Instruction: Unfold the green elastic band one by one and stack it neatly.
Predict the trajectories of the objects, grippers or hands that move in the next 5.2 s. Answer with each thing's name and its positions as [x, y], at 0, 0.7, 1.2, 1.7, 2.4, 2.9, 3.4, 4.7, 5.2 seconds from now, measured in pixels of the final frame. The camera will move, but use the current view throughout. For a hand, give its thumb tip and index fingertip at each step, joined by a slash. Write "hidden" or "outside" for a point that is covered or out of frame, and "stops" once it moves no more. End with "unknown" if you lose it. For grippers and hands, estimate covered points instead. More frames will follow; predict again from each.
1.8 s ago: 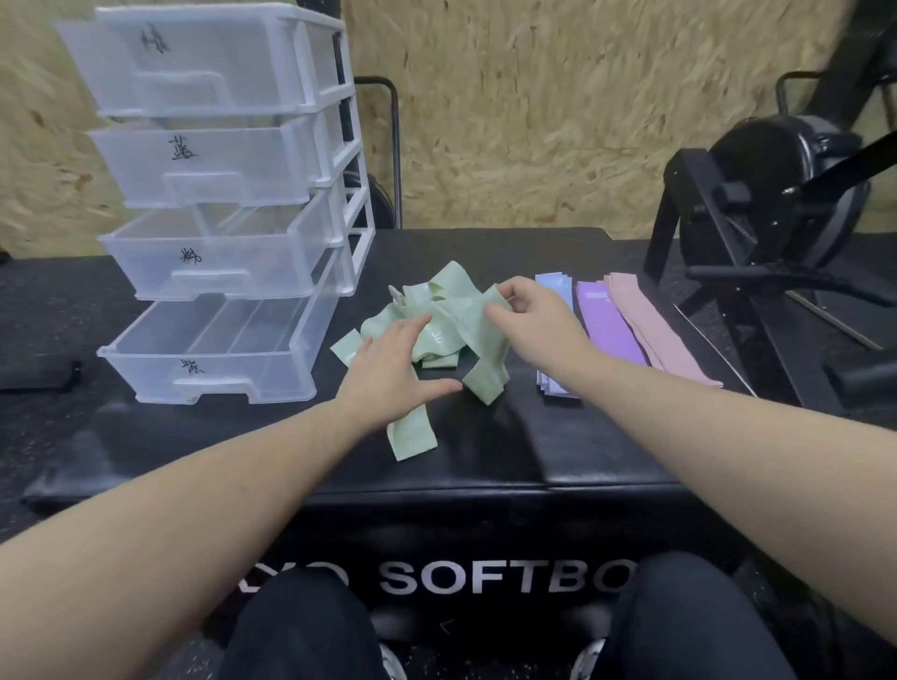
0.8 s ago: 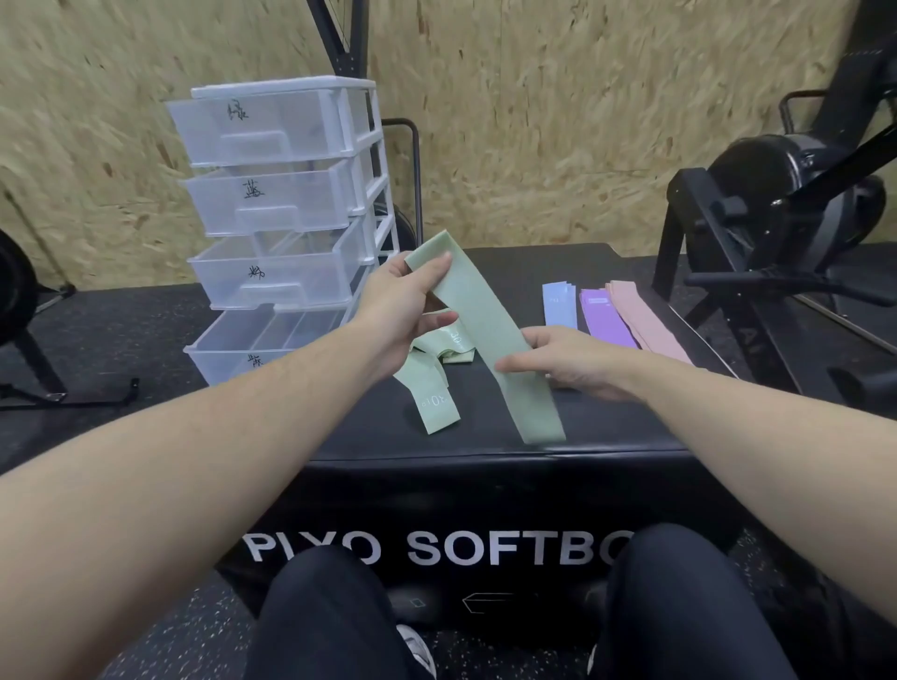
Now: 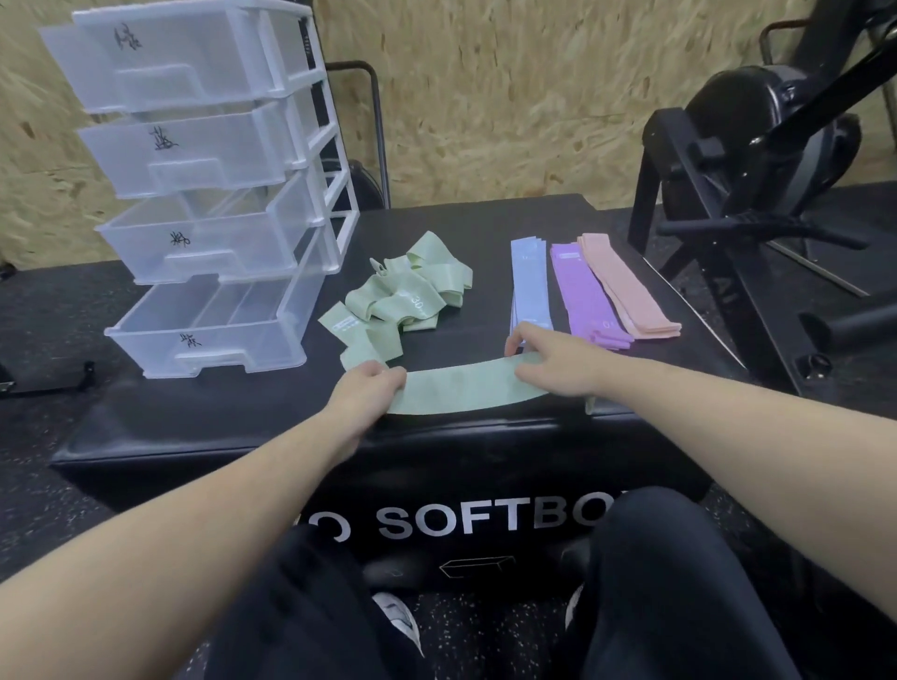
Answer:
green elastic band: [469, 386] [435, 382] [429, 378] [453, 380] stops
green elastic band: [367, 334] [367, 334] [367, 334] [373, 304] [424, 330] [422, 282] [407, 292] [457, 315] [453, 341]
left hand: [398, 377]/[395, 389] [349, 368]/[332, 354] [344, 356]/[337, 339] [387, 341]/[386, 319] [425, 382]/[442, 373] [434, 283]/[425, 277] [398, 240]/[419, 250] [362, 261]/[380, 267] [352, 320]/[361, 317]
right hand: [525, 369]/[511, 359] [469, 380]/[456, 369] [465, 373]/[460, 360] [467, 371]/[462, 349] [467, 340]/[464, 335] [423, 300]/[416, 293] [422, 294]/[436, 246] [486, 349]/[488, 335] [521, 348]/[530, 344]

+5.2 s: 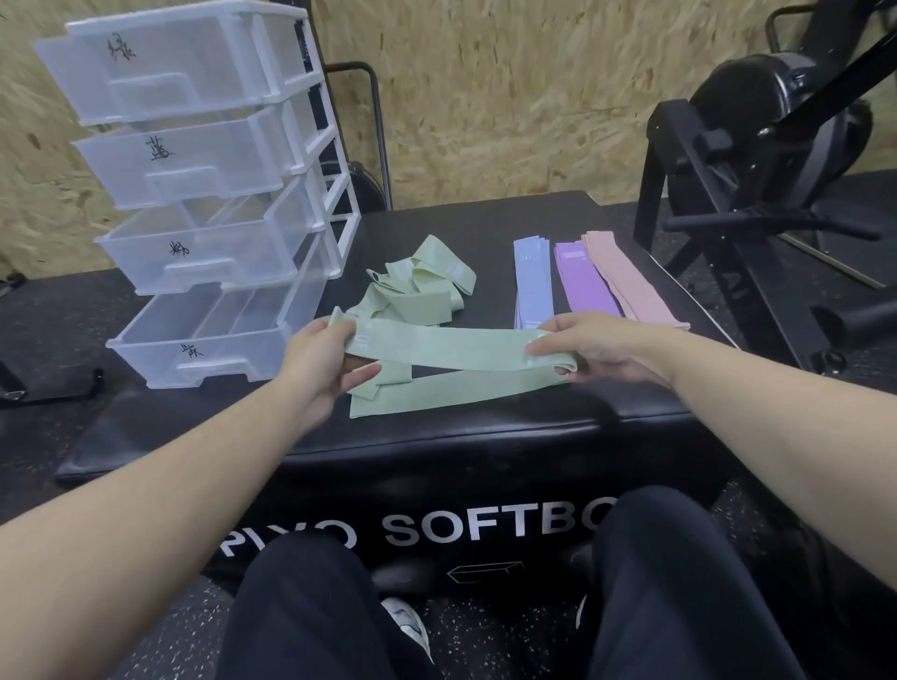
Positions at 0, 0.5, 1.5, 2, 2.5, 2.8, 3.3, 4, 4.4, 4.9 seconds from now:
green elastic band: [455, 348] [467, 383] [456, 383] stops
green elastic band: hidden hidden hidden hidden hidden hidden [372, 286] [355, 257] [368, 253] [404, 352]
green elastic band: [385, 372] [385, 372] [385, 372] [370, 346] [376, 309] [377, 320] [352, 331] [354, 349] stops
left hand: [353, 327]/[362, 324] [376, 380]/[383, 365] [349, 367]/[350, 364] [370, 354]/[365, 356] [378, 320]/[362, 299] [380, 316]/[363, 302] [324, 360]/[334, 325] [331, 285]/[326, 282] [345, 279]/[339, 234] [371, 211]/[373, 214]
right hand: [525, 353]/[534, 348] [546, 355]/[550, 332] [516, 365]/[505, 351] [423, 375]/[416, 369] [424, 381]/[406, 349] [406, 355]/[399, 304] [393, 277]/[401, 294] [385, 251]/[384, 252] [397, 229]/[382, 230] [394, 239]/[376, 264]

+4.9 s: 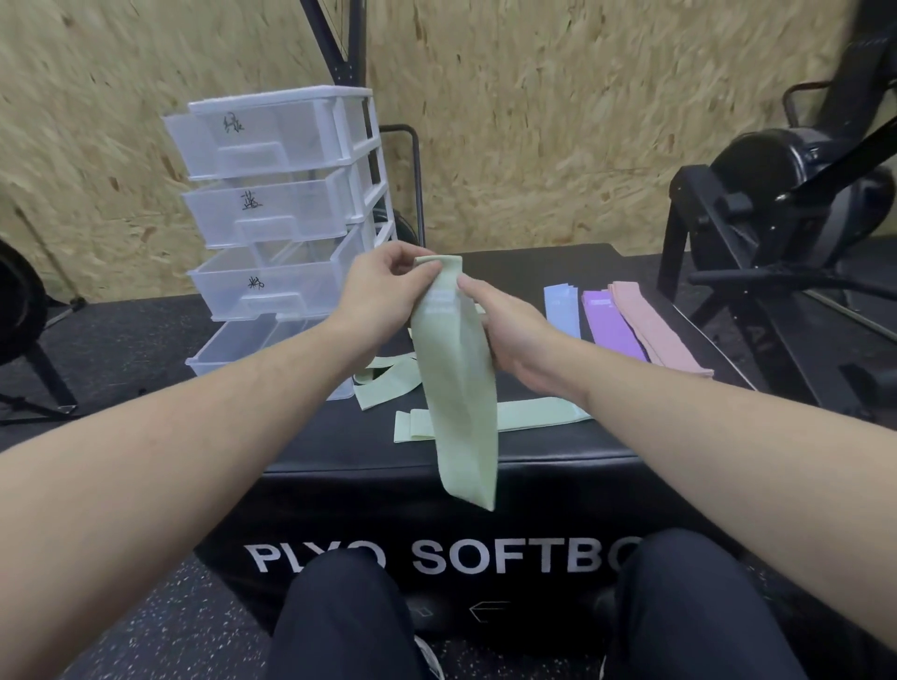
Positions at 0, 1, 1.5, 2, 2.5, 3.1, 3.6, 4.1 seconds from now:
green elastic band: [457, 379] [478, 367] [486, 388] [507, 416] [504, 419] [489, 426] stops
green elastic band: [388, 383] [388, 383] [388, 383] [388, 383] [388, 383] [388, 383] [409, 374] [432, 348]
left hand: [436, 260]/[438, 263] [391, 284]/[397, 292] [411, 362]/[406, 363] [425, 405]/[428, 389] [407, 420]/[418, 405] [401, 394]/[407, 381] [410, 385]/[401, 355] [412, 344]/[415, 328]
right hand: [453, 284]/[435, 303] [492, 396]/[508, 398] [559, 394]/[547, 371] [595, 392]/[593, 378] [582, 400]/[590, 380] [542, 378]/[541, 369] [482, 377]/[476, 369] [445, 372]/[445, 337]

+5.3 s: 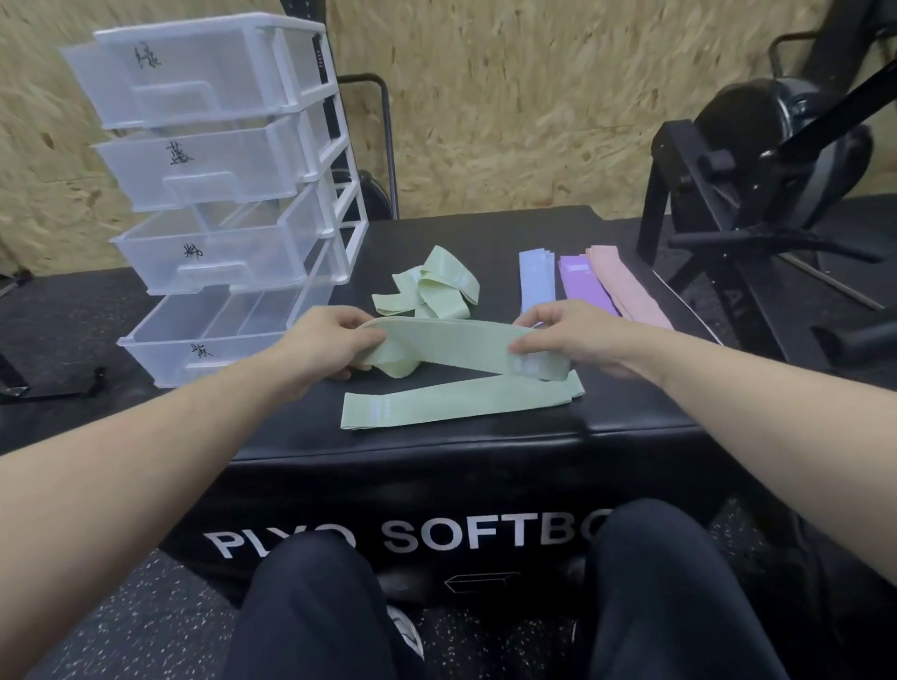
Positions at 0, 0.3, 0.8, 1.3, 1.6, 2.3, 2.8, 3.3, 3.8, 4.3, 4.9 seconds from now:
green elastic band: [451, 344] [471, 352] [456, 392] [463, 398] [452, 398] stops
green elastic band: [395, 365] [395, 365] [395, 365] [395, 365] [395, 365] [404, 350] [435, 297] [434, 295] [483, 346] [458, 323] [453, 349]
left hand: [378, 333]/[387, 336] [374, 362]/[392, 348] [363, 382]/[378, 360] [396, 430]/[383, 393] [400, 421]/[391, 393] [413, 360]/[411, 333] [424, 314]/[421, 321] [424, 264]/[423, 268] [436, 261]/[459, 255] [384, 313]/[391, 269] [370, 347]/[365, 306]
right hand: [510, 351]/[513, 346] [557, 329]/[559, 314] [554, 359]/[560, 335] [543, 386]/[547, 368] [520, 407]/[503, 382] [453, 371]/[445, 342] [444, 354]/[455, 334] [438, 286]/[442, 271] [451, 294]/[447, 293] [447, 357]/[471, 318] [510, 376]/[511, 337]

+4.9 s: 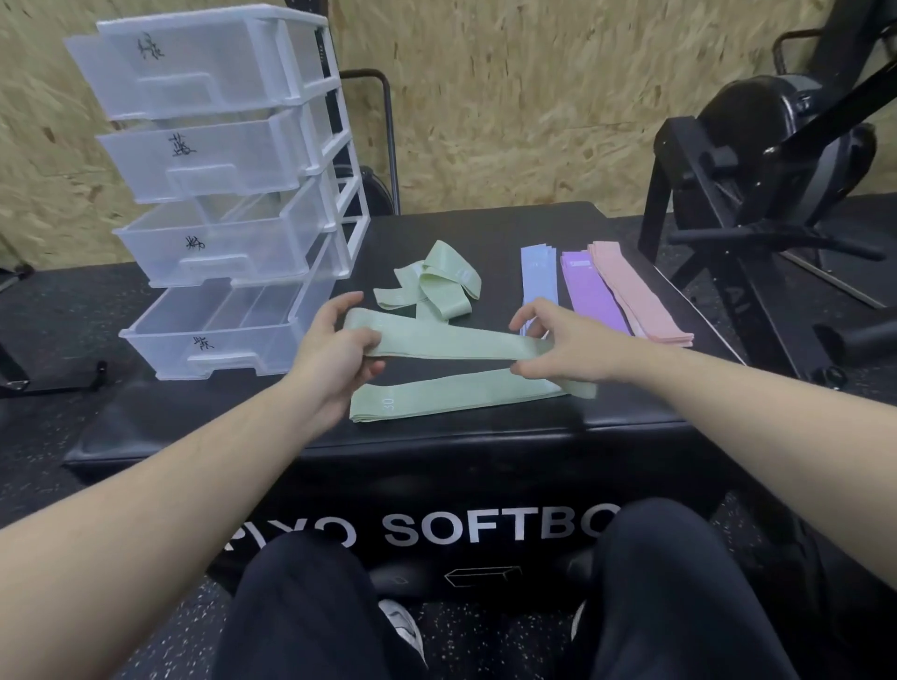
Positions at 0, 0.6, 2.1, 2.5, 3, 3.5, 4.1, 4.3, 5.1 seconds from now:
green elastic band: [455, 341] [458, 388] stops
green elastic band: [448, 278] [448, 278] [431, 292] [420, 264] [450, 327] [513, 388] [506, 385] [476, 379] [509, 384]
left hand: [373, 339]/[367, 299] [376, 392]/[398, 371] [449, 321]/[433, 285] [407, 251]/[405, 239] [395, 248]/[359, 212] [441, 331]/[437, 288] [439, 303]/[442, 309] [439, 275]/[458, 280] [462, 358]/[492, 306]
right hand: [512, 368]/[513, 331] [517, 395]/[509, 378] [439, 289]/[435, 289] [444, 271]/[447, 242] [417, 280]/[440, 296] [455, 337]/[479, 344] [538, 341]/[545, 333] [528, 380]/[522, 331] [447, 364]/[438, 333]

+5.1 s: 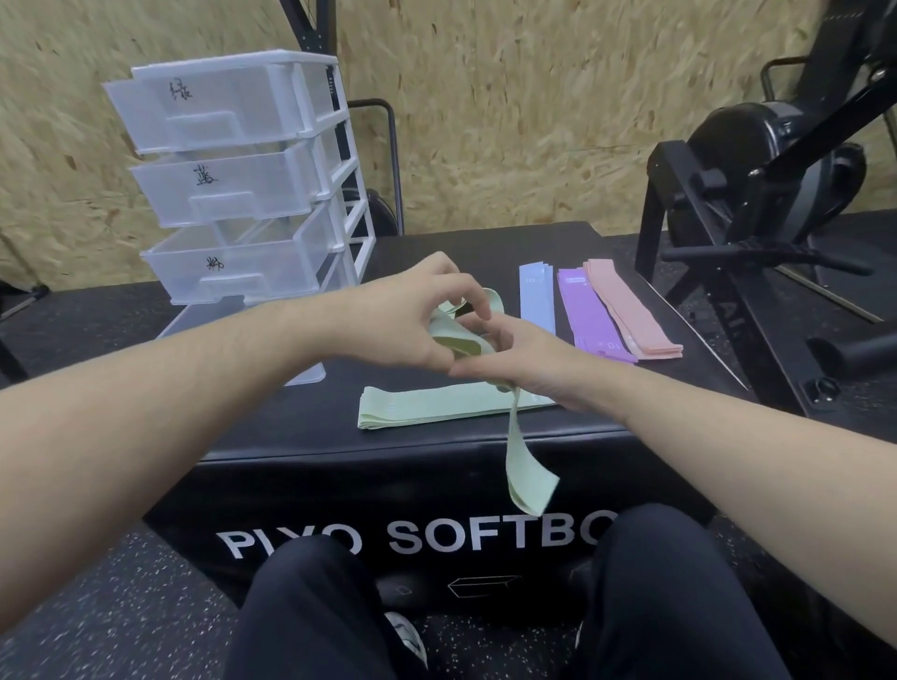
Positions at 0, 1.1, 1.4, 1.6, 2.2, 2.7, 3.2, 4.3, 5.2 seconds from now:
green elastic band: [505, 390] [479, 347] [466, 366] [457, 383] [448, 395] [441, 393] stops
green elastic band: [444, 305] [444, 305] [444, 305] [444, 305] [444, 305] [444, 305] [448, 304] [430, 316] [454, 340]
left hand: [460, 365]/[487, 318] [382, 340]/[412, 329] [380, 378]/[397, 376] [382, 398]/[392, 392] [396, 400]/[395, 391] [381, 340]/[385, 343] [379, 338]/[380, 340] [387, 289]/[387, 255] [423, 249]/[451, 216]
right hand: [447, 371]/[439, 343] [508, 365]/[513, 346] [515, 379]/[504, 356] [502, 394]/[491, 374] [480, 378]/[470, 374] [437, 340]/[424, 334] [418, 321]/[426, 327] [422, 296]/[433, 294] [460, 287]/[477, 274]

